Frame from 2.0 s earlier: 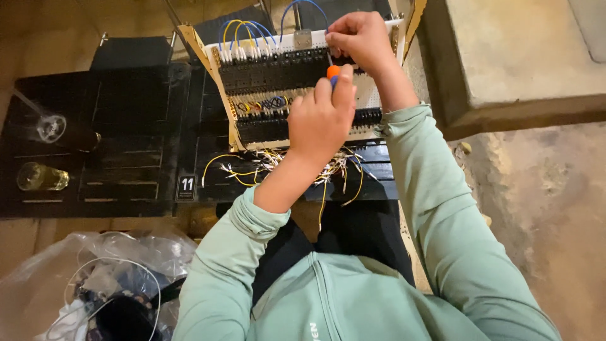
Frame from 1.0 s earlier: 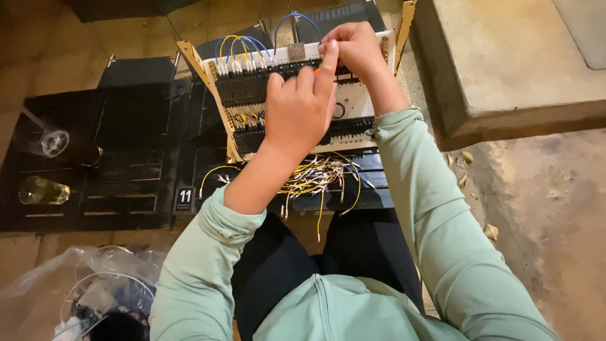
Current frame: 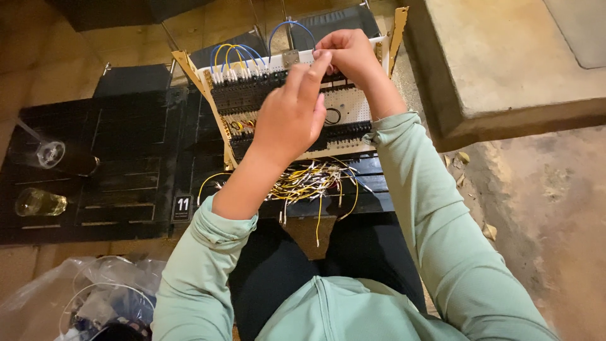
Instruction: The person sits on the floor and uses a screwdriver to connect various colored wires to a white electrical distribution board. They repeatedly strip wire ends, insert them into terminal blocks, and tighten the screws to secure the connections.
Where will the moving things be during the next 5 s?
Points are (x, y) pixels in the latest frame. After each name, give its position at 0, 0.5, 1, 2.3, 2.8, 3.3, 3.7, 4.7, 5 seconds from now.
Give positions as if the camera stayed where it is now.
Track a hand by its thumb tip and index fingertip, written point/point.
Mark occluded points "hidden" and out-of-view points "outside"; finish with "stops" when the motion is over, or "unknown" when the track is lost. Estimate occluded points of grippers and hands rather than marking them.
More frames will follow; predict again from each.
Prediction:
orange and blue screwdriver: (304, 82) (292, 79) (304, 77) hidden hidden hidden hidden hidden hidden
blue jumper wire: (291, 22) (291, 22) (287, 23) (286, 23) (287, 24) (286, 25) (286, 25) (286, 24) (300, 30)
left hand: (320, 100)/(326, 57) (291, 87)/(288, 69) (304, 86)/(302, 70) (313, 83)/(317, 52) (314, 81)/(324, 48) (317, 88)/(329, 66) (311, 93)/(329, 62) (316, 84)/(326, 45) (313, 85)/(336, 60)

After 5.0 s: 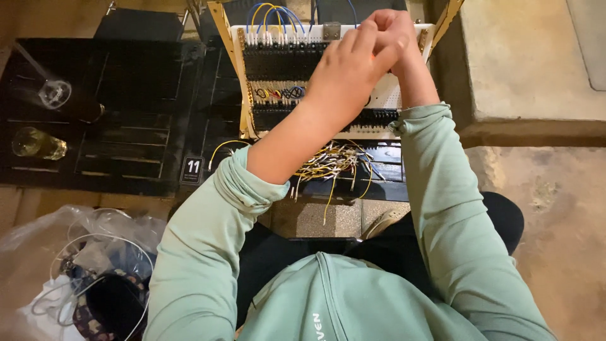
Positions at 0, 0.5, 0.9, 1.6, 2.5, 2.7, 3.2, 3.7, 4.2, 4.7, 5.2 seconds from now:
orange and blue screwdriver: hidden (364, 58) (366, 67) (371, 84) (330, 109) (321, 96) (325, 87) (318, 90) (322, 93) (336, 110) (323, 98)
blue jumper wire: (348, 2) outside outside outside stops
left hand: (362, 64)/(395, 41) (371, 68)/(392, 39) (368, 69)/(387, 52) (379, 84)/(385, 63) (330, 115)/(333, 103) (327, 103)/(329, 92) (345, 90)/(345, 91) (332, 75)/(331, 75) (333, 76)/(329, 83) (348, 95)/(343, 101) (342, 85)/(337, 94)
right hand: (366, 38)/(368, 37) (362, 37)/(360, 39) (359, 37)/(362, 37) (375, 31)/(373, 26) (328, 145)/(329, 149) (331, 125)/(330, 124) (380, 62)/(377, 59) (348, 96)/(351, 89) (356, 88)/(359, 85) (355, 88)/(353, 86) (358, 90)/(359, 87)

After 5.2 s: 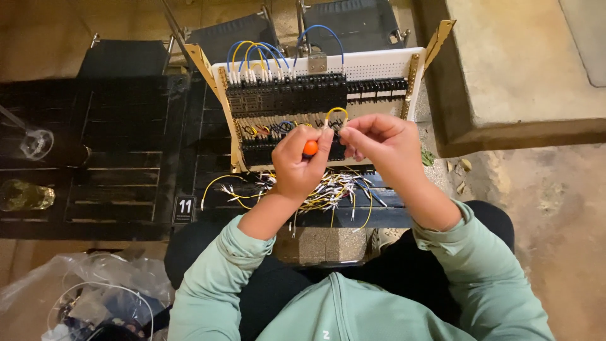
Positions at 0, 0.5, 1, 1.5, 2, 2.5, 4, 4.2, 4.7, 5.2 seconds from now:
orange and blue screwdriver: (310, 148) (305, 146) (315, 141) (321, 138) (323, 142) (301, 116) (298, 97) (301, 97) (301, 99) (303, 103)
short yellow jumper wire: (337, 109) (339, 107) (354, 109) (353, 113) (360, 113) (368, 89) (313, 51) (314, 49) (307, 58) (308, 59)
left hand: (329, 133)/(324, 142) (327, 130)/(325, 140) (334, 128)/(332, 136) (345, 136)/(336, 128) (346, 136)/(340, 135) (316, 122)/(314, 97) (311, 110)/(299, 101) (301, 113)/(299, 89) (314, 113)/(299, 96) (305, 110)/(302, 93)
right hand: (347, 134)/(347, 130) (355, 127)/(348, 131) (342, 126)/(342, 120) (347, 117)/(337, 108) (354, 119)/(343, 115) (344, 94)/(343, 86) (308, 63)/(305, 55) (308, 63)/(305, 53) (302, 69)/(305, 60) (302, 69)/(308, 67)

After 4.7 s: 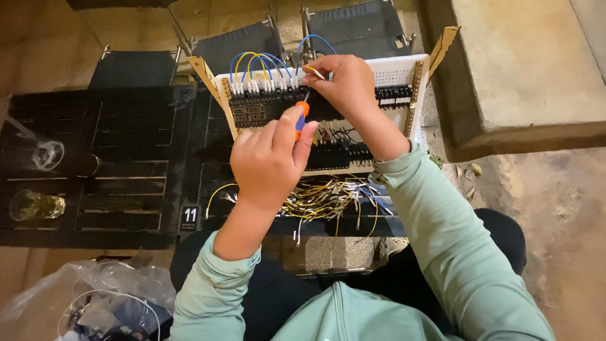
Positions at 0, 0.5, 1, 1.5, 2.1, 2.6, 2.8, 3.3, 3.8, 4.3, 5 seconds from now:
left hand: (314, 124)/(299, 108) (305, 121)/(302, 105) (307, 132)/(327, 114) (300, 136)/(313, 104) (303, 130)/(311, 104) (299, 134)/(305, 108) (307, 123)/(300, 113) (305, 125)/(300, 115) (308, 125)/(301, 117) (304, 130)/(310, 124) (313, 120)/(310, 105)
right hand: (304, 78)/(307, 69) (303, 78)/(310, 76) (304, 78)/(310, 77) (304, 78)/(310, 77) (303, 78)/(310, 79) (310, 81)/(314, 61) (319, 75)/(317, 71) (303, 73)/(305, 64) (306, 79)/(314, 51) (305, 82)/(309, 73) (305, 81)/(309, 71)

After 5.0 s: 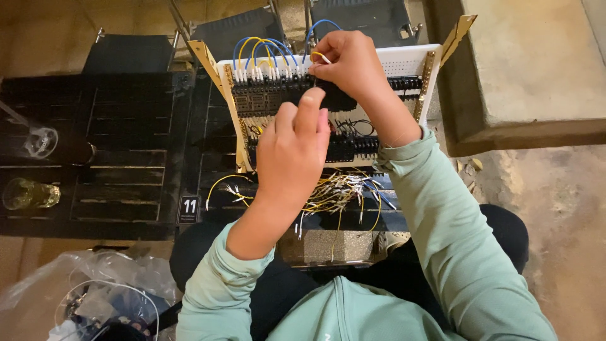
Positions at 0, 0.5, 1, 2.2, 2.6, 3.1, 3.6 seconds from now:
left hand: (322, 111)/(320, 95) (312, 118)/(328, 95) (319, 121)/(334, 100) (316, 125)/(335, 96) (316, 124)/(331, 107) (316, 124)/(342, 104) (320, 117)/(337, 94)

